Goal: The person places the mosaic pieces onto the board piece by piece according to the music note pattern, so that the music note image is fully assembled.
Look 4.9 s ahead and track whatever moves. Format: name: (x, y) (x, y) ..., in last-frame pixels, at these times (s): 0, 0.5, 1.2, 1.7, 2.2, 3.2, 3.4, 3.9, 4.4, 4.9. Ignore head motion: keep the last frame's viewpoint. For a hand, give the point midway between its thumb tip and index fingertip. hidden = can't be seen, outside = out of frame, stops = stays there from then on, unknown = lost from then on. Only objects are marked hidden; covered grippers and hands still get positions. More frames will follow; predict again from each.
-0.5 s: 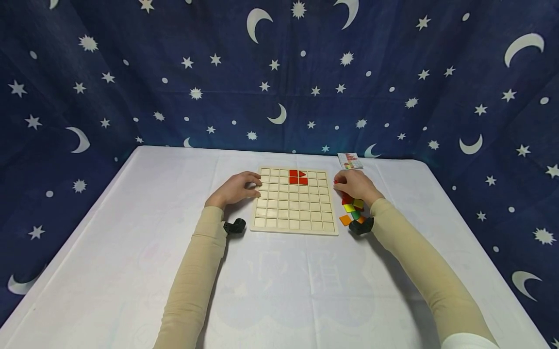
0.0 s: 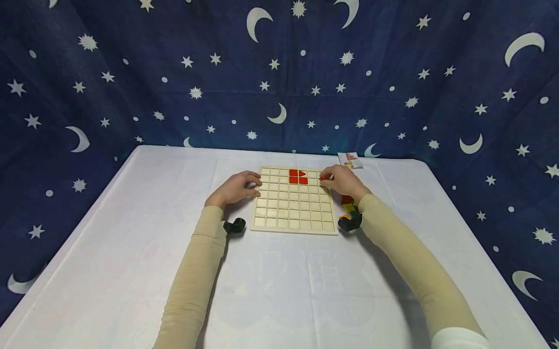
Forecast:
right hand: (323, 181) (316, 181) (316, 182) (314, 182) (331, 175) (351, 183) (349, 182) (349, 182) (354, 182) (355, 182)

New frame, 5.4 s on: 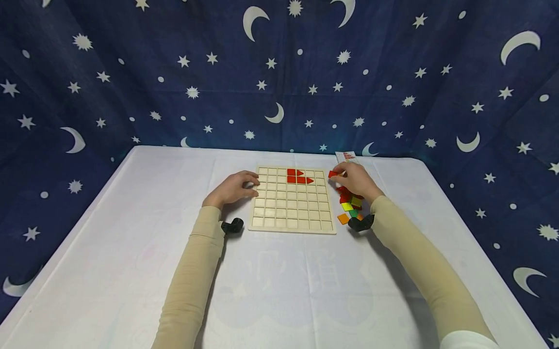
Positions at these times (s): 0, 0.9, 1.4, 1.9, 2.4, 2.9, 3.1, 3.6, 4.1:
red square tile: (334, 174) (292, 185) stops
right hand: (335, 176) (294, 187) (293, 187) (313, 179) (348, 183) (352, 191) (351, 191) stops

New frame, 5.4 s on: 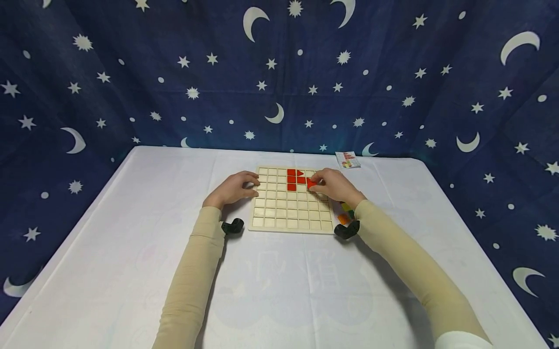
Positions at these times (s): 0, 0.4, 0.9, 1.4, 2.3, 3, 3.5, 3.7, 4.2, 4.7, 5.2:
red square tile: (360, 195) (360, 195) (360, 195) (360, 195) (360, 195) (360, 193) (359, 188) (352, 185) (323, 182) (312, 187) (311, 188)
right hand: (313, 186) (303, 188) (304, 188) (310, 183) (364, 196) (365, 195) (363, 190) (354, 187) (326, 185) (315, 188) (315, 189)

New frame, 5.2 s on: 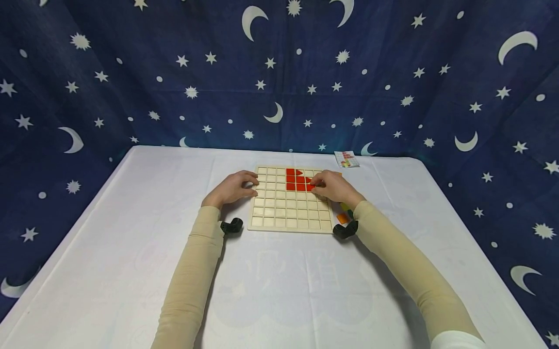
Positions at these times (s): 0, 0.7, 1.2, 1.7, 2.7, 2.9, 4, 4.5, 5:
red triangle tile: (338, 189) (338, 189) (338, 189) (338, 186) (334, 182) (328, 183) (320, 188) stops
right hand: (314, 188) (341, 180) (344, 189) (340, 189) (333, 185) (327, 186) (323, 189) (322, 189) (337, 187)

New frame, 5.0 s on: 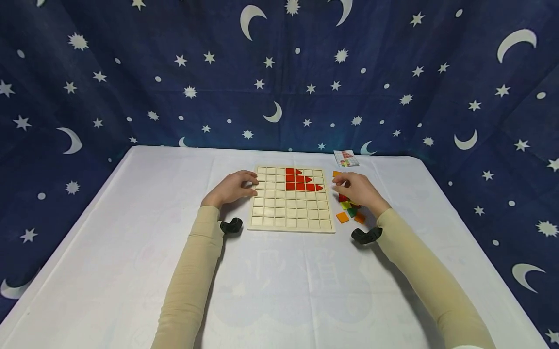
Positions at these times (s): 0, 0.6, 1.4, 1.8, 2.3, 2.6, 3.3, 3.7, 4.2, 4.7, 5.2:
orange square tile: (360, 218) (360, 218) (360, 218) (360, 218) (359, 218) (360, 215) (306, 200) (292, 195) stops
right hand: (336, 186) (358, 198) (364, 207) (367, 222) (363, 221) (363, 218) (308, 201) (292, 196) (292, 195) (295, 195) (330, 198)

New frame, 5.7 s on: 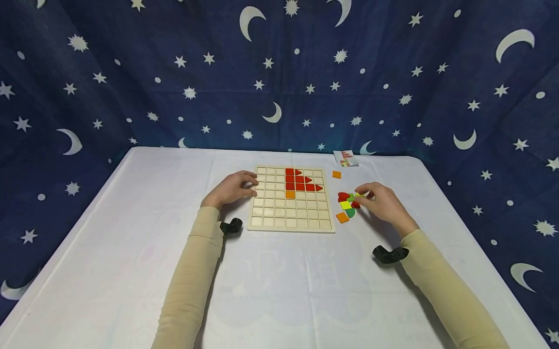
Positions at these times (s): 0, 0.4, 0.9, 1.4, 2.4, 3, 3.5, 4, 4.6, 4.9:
light green square tile: (351, 198) (351, 198) (351, 198) (350, 198) (343, 188) (302, 201) (291, 203) stops
right hand: (359, 196) (367, 198) (358, 197) (352, 197) (345, 190) (304, 201) (292, 205) (291, 204) (292, 204) (305, 200)

